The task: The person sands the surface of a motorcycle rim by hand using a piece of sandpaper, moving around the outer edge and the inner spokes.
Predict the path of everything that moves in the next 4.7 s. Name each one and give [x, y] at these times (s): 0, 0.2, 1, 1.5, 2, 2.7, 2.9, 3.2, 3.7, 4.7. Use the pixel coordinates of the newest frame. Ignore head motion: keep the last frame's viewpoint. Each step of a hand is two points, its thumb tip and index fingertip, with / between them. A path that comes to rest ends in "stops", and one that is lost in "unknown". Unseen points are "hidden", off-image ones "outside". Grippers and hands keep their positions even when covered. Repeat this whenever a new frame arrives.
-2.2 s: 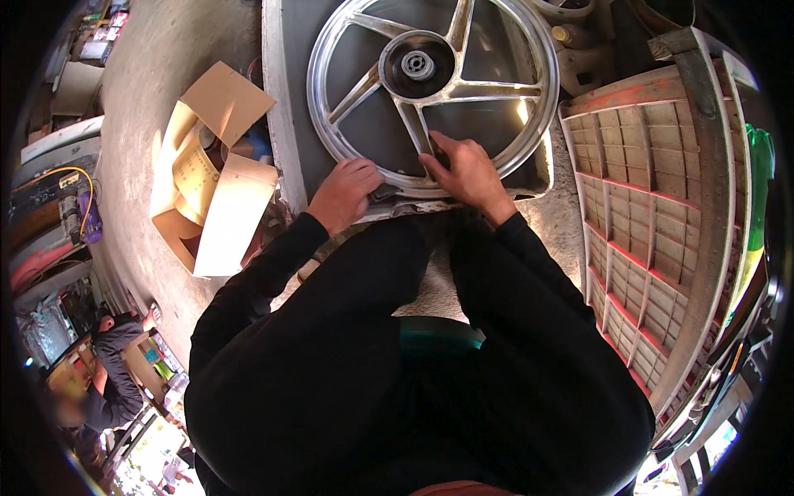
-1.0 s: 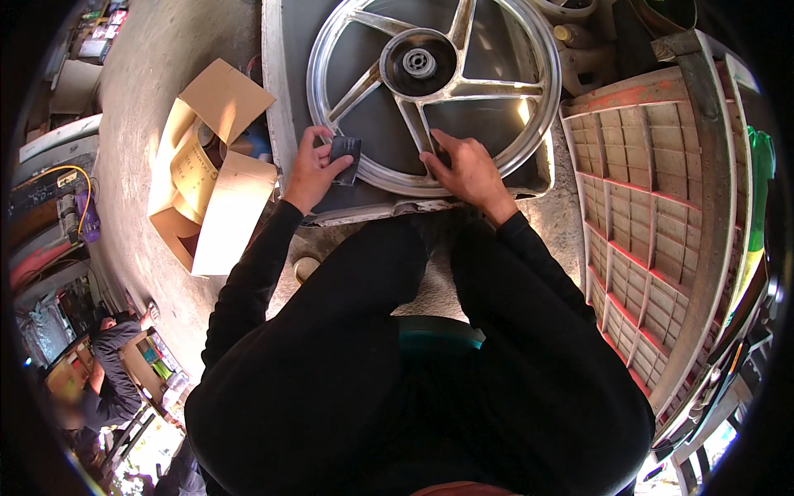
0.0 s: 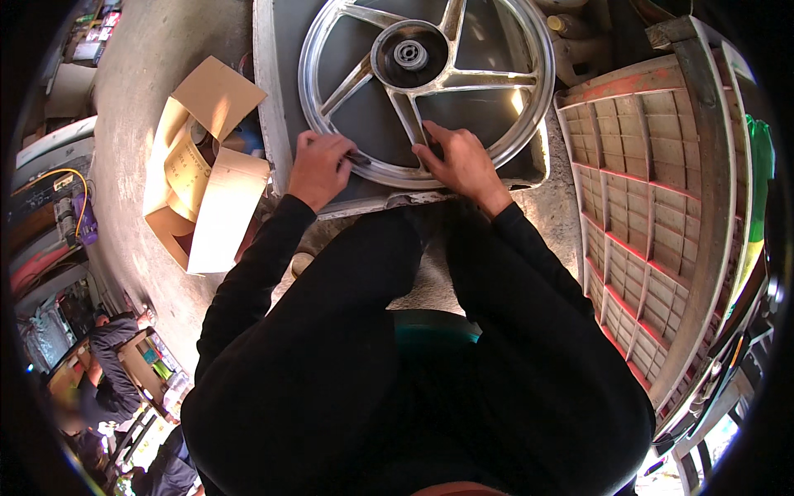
small dark piece of sandpaper: [356, 157] [366, 165] [382, 171] [340, 141] [368, 175] [361, 166] [366, 168] [363, 166] [341, 144] [343, 150]
left hand: [345, 158]/[349, 150] [362, 173]/[364, 166] [367, 172]/[368, 169] [340, 154]/[344, 150] [357, 172]/[363, 167] [354, 170]/[359, 163] [352, 169]/[357, 161] [350, 167]/[356, 159] [341, 160]/[345, 150] [344, 167]/[346, 154]

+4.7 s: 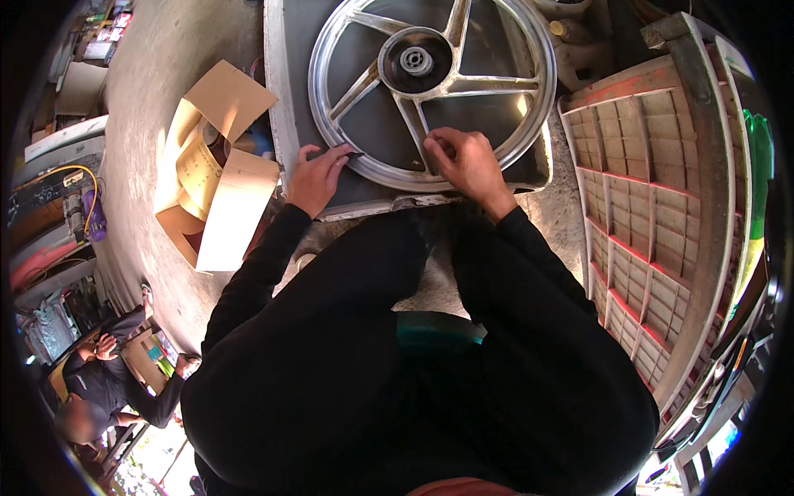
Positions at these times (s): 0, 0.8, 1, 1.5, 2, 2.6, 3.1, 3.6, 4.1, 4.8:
small dark piece of sandpaper: [351, 155] [359, 176] [341, 156] [354, 169] [370, 177] [346, 157] [375, 172] [362, 164] [362, 165] [350, 152]
left hand: [351, 171]/[354, 158] [347, 179]/[352, 168] [333, 166]/[338, 154] [346, 179]/[351, 164] [358, 182]/[362, 170] [354, 166]/[353, 152] [366, 173]/[367, 167] [358, 168]/[356, 161] [360, 174]/[362, 164] [351, 165]/[350, 158]

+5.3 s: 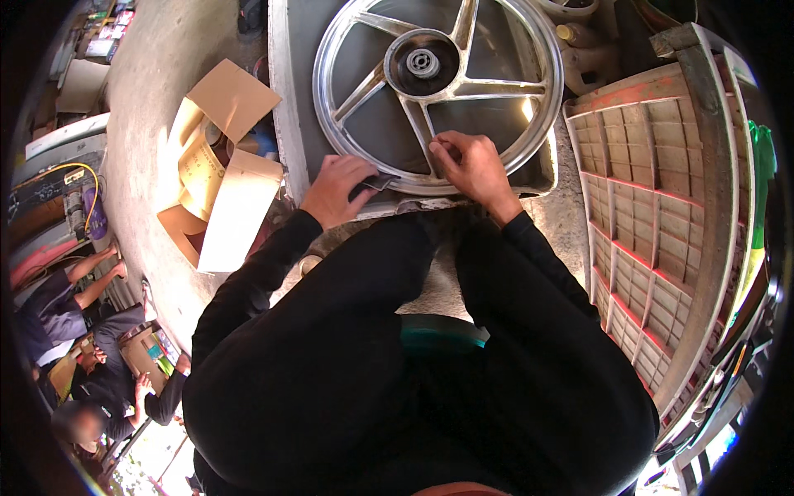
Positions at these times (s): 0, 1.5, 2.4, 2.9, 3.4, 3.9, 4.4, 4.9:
small dark piece of sandpaper: [371, 185] [357, 154] [379, 184] [355, 159] [362, 161] [383, 186] [359, 157] [367, 166]
left hand: [366, 185]/[367, 169] [348, 169]/[355, 156] [360, 184]/[373, 172] [343, 171]/[354, 156] [354, 173]/[361, 161] [364, 182]/[371, 172] [349, 166]/[355, 155] [355, 174]/[361, 162]

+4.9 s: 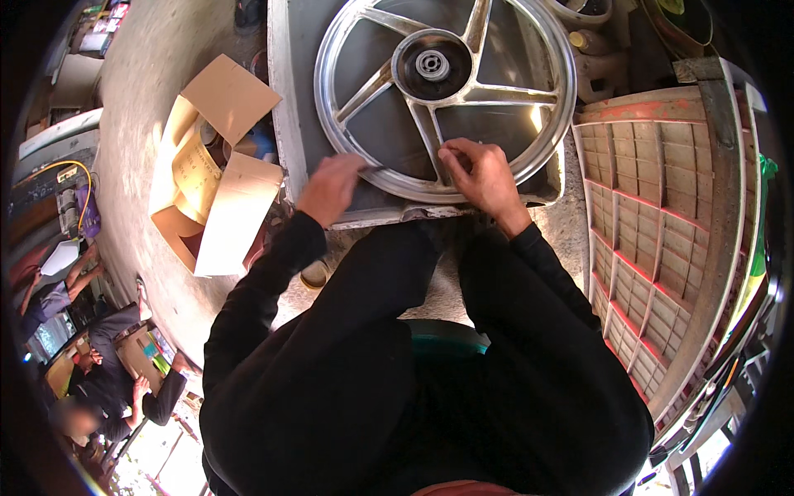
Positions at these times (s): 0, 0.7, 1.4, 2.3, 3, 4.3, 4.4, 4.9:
small dark piece of sandpaper: [370, 169] [364, 162] [358, 153] [366, 162] [321, 150] [320, 148] [330, 150] [334, 140]
left hand: [357, 176]/[364, 164] [355, 174]/[361, 161] [350, 173]/[357, 157] [355, 168]/[359, 159] [319, 153]/[319, 145] [319, 149]/[326, 141] [327, 152]/[333, 142] [336, 150]/[334, 138]
right hand: [443, 152]/[447, 149] [444, 152]/[446, 150] [442, 152]/[446, 147] [446, 147]/[448, 147] [420, 154]/[409, 164] [461, 127]/[469, 137] [437, 137]/[429, 152] [459, 131]/[458, 134]

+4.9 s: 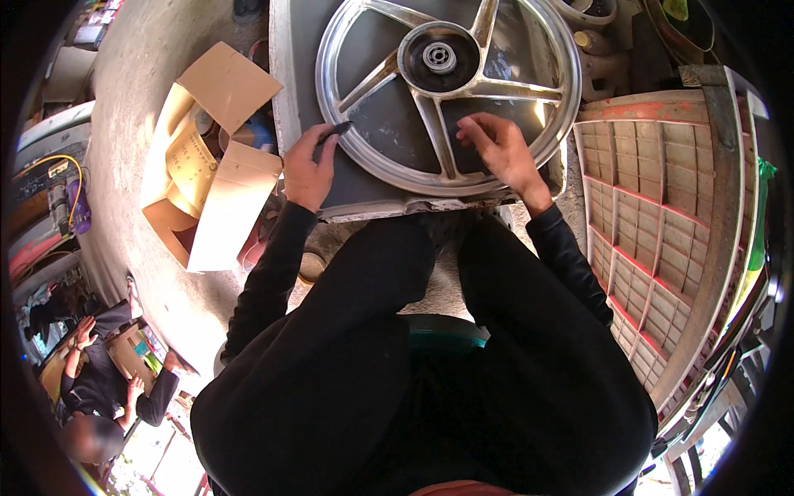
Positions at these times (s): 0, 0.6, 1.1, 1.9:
small dark piece of sandpaper: [334, 131] [390, 171] [350, 140] [376, 179]
left hand: [335, 142]/[334, 129] [376, 170]/[380, 160] [352, 155]/[361, 142] [354, 171]/[369, 157]

